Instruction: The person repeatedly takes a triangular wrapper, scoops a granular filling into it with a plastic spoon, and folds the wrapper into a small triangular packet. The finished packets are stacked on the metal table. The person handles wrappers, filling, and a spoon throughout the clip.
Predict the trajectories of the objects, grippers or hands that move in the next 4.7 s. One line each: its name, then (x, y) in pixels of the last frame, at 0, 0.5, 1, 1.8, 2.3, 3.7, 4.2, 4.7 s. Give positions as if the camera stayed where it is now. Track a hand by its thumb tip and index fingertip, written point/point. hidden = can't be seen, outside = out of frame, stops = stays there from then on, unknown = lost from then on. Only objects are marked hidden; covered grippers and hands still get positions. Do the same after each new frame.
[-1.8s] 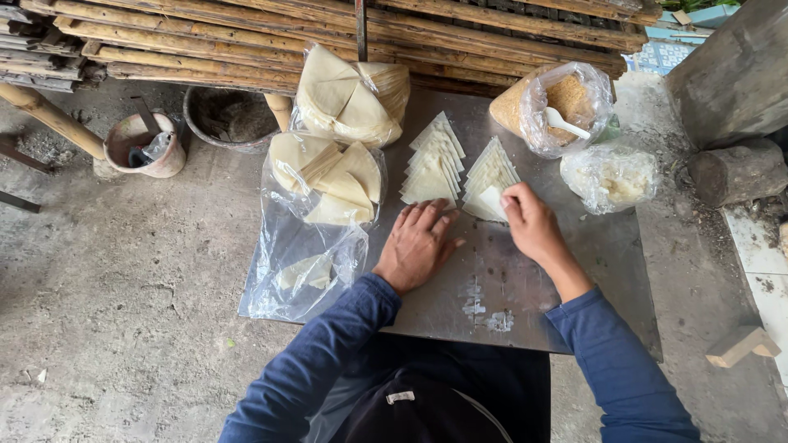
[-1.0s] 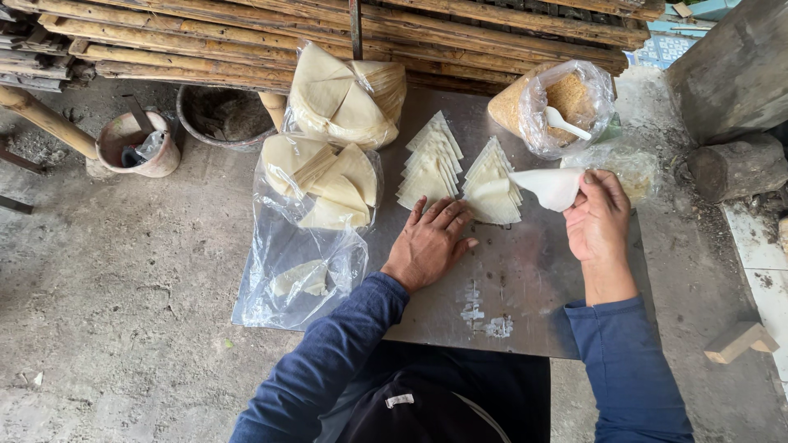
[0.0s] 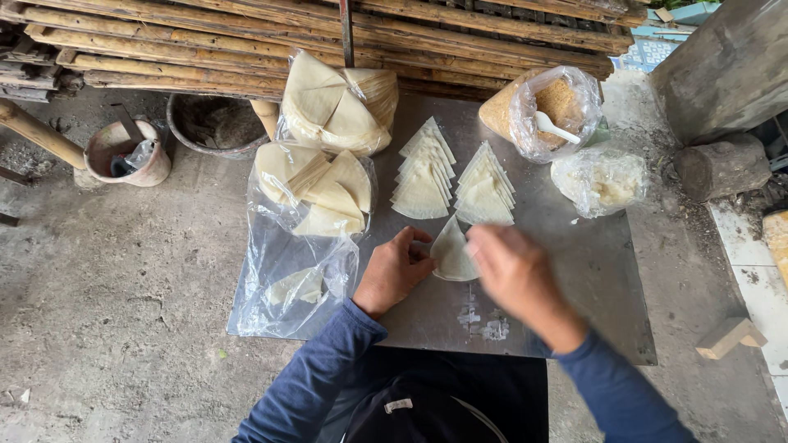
white plastic spoon: (554, 129) (547, 123) (563, 118) (468, 257) (465, 257) (544, 130) stops
left hand: (434, 263)/(426, 240) (432, 261)/(426, 245) (434, 262)/(427, 246) (427, 258)/(423, 246) (428, 254)/(423, 246) (443, 261)/(440, 248) (440, 266)/(438, 252) (444, 268)/(443, 256)
right hand: (476, 248)/(477, 235) (559, 133)/(563, 130) (581, 122)/(580, 123) (489, 261)/(487, 253) (491, 271)/(484, 255) (483, 275)/(474, 259) (463, 264)/(458, 253) (452, 280)/(451, 268)

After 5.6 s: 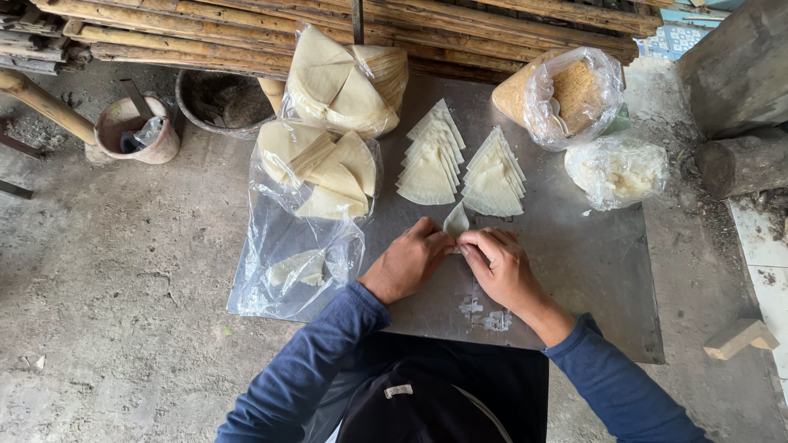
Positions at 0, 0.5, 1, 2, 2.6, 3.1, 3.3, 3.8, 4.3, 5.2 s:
pale triangular wrapper: (456, 230) (457, 229) (458, 227) (457, 225) (456, 224) (458, 221) (457, 225) (449, 235) (445, 260) (453, 203)
left hand: (450, 253)/(450, 243) (451, 239)/(446, 228) (450, 243)/(447, 236) (447, 234)/(444, 226) (447, 226)/(446, 220) (454, 227)/(446, 217) (450, 233)/(449, 224) (427, 227)/(429, 207) (427, 230)/(425, 210) (423, 228)/(419, 212)
right hand: (463, 249)/(463, 241) (463, 246)/(465, 241) (457, 257)/(464, 241) (461, 238)/(462, 224) (462, 238)/(467, 231) (462, 234)/(464, 225) (462, 239)/(466, 232) (436, 259)/(461, 214) (424, 325)/(455, 261) (457, 211)/(457, 197)

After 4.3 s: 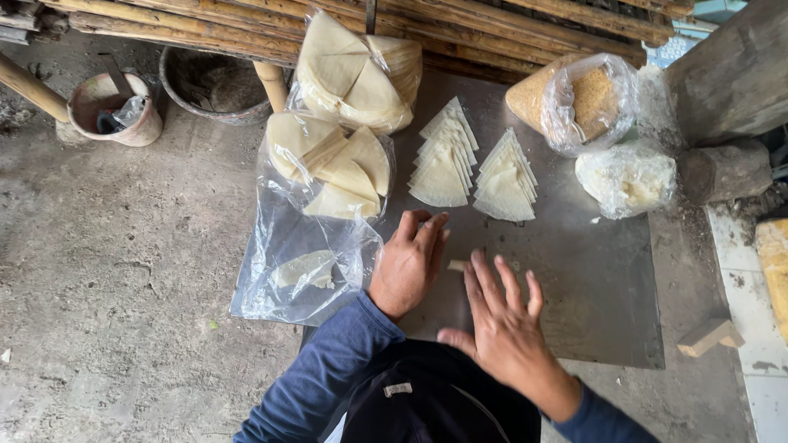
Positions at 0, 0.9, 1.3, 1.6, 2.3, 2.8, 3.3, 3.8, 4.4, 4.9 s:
white plastic spoon: (575, 123) (575, 123) (575, 123) (575, 123) (575, 123) (575, 123) (575, 123) (575, 123) (588, 109) (595, 118)
pale triangular wrapper: (461, 266) (467, 205) (456, 353) (423, 344) hidden hidden hidden hidden hidden hidden
pale triangular wrapper: (504, 197) (504, 197) (504, 197) (504, 197) (504, 197) (504, 190) (479, 240) (486, 259) (483, 259) (477, 264)
left hand: (446, 236)/(444, 214) (439, 233)/(436, 215) (436, 233)/(433, 214) (437, 232)/(436, 215) (441, 232)/(439, 216) (441, 236)/(438, 222) (450, 247)/(448, 235) (456, 267)/(445, 252) (455, 261)/(448, 253) (452, 264)/(442, 248)
right hand: (437, 333)/(470, 267) (470, 214)/(471, 200) (471, 362)/(465, 350) (431, 348)/(433, 340) (531, 252)/(528, 236) (507, 202)/(511, 200) (475, 265)/(479, 259) (557, 208)/(555, 193) (600, 118)/(603, 115) (625, 126)/(615, 123)

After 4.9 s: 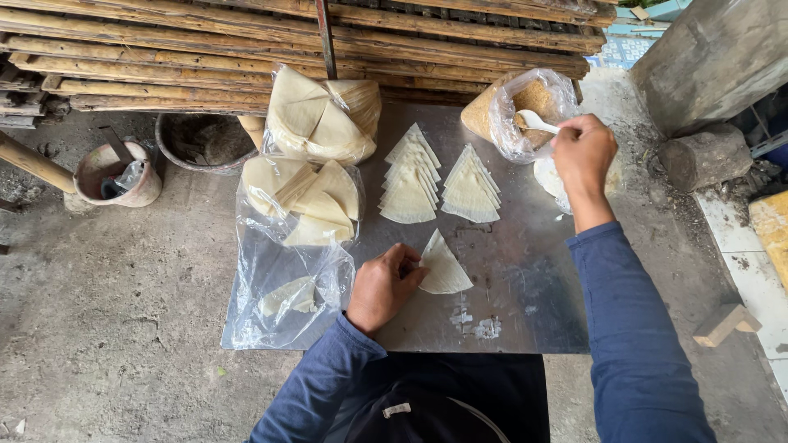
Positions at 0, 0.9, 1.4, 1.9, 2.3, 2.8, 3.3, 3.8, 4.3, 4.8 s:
white plastic spoon: (542, 126) (463, 264) (454, 269) (534, 179) (528, 126) stops
pale triangular wrapper: (442, 267) (434, 265) (431, 264) (429, 265) (424, 261) (428, 259) (420, 258) (424, 253) (429, 252) (434, 247)
left hand: (425, 272)/(415, 258) (412, 268)/(408, 257) (414, 269)/(409, 258) (416, 265)/(411, 256) (421, 270)/(417, 258) (426, 274)/(420, 263) (428, 277)/(428, 269) (434, 283)/(429, 268) (437, 288)/(432, 270) (434, 260)/(434, 251)
right hand: (570, 128)/(561, 127) (499, 273)/(494, 267) (490, 287)/(483, 278) (588, 210)/(579, 211) (545, 138)/(548, 112) (462, 283)/(461, 272) (454, 276)/(442, 266) (444, 281)/(443, 264) (448, 280)/(443, 268) (449, 256)/(447, 249)

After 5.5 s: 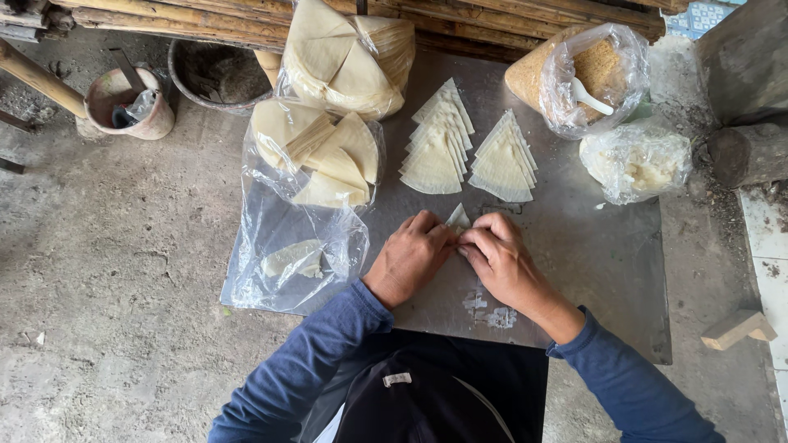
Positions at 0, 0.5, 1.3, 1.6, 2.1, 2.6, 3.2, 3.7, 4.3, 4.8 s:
pale triangular wrapper: (458, 226) (461, 225) (458, 223) (458, 222) (459, 220) (461, 220) (453, 235) (447, 247) (458, 208) (426, 399)
left hand: (451, 250)/(450, 234) (451, 237)/(447, 229) (448, 233)/(444, 223) (450, 230)/(445, 222) (449, 229)/(451, 218) (455, 223)/(447, 215) (441, 230)/(450, 212) (432, 207)/(430, 191) (428, 204)/(426, 189) (424, 203)/(424, 191)
right hand: (462, 248)/(465, 240) (457, 247)/(462, 239) (462, 242)/(464, 237) (463, 236)/(463, 226) (464, 232)/(463, 222) (466, 225)/(466, 215) (456, 252)/(461, 222) (428, 307)/(451, 252) (461, 217)/(461, 197) (430, 400)/(423, 386)

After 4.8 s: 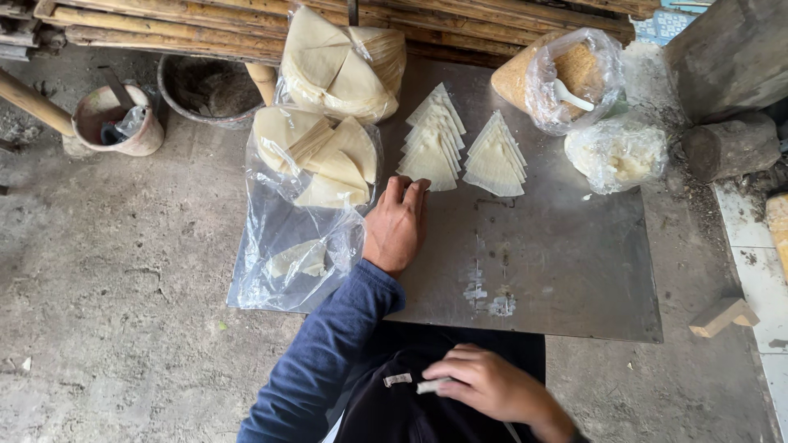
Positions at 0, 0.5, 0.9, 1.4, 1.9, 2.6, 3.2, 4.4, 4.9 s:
white plastic spoon: (570, 98) (570, 98) (570, 98) (570, 98) (570, 98) (570, 98) (570, 98) (571, 87) (601, 102)
pale triangular wrapper: (492, 169) (492, 169) (492, 169) (488, 167) (489, 158) (515, 180) (465, 219) (465, 236) (466, 232)
left hand: (425, 195)/(424, 183) (420, 197)/(412, 182) (431, 211)/(430, 194) (436, 210)/(433, 198) (439, 212)/(435, 202) (439, 210)/(438, 200) (446, 233)/(437, 215) (442, 236)/(434, 223) (440, 236)/(433, 222)
right hand: (438, 387)/(430, 374) (447, 404)/(429, 379) (485, 192)/(489, 180) (501, 168)/(502, 165) (491, 170)/(495, 171) (522, 172)/(523, 172) (451, 252)/(455, 238) (587, 91)/(584, 94) (619, 114)/(615, 109)

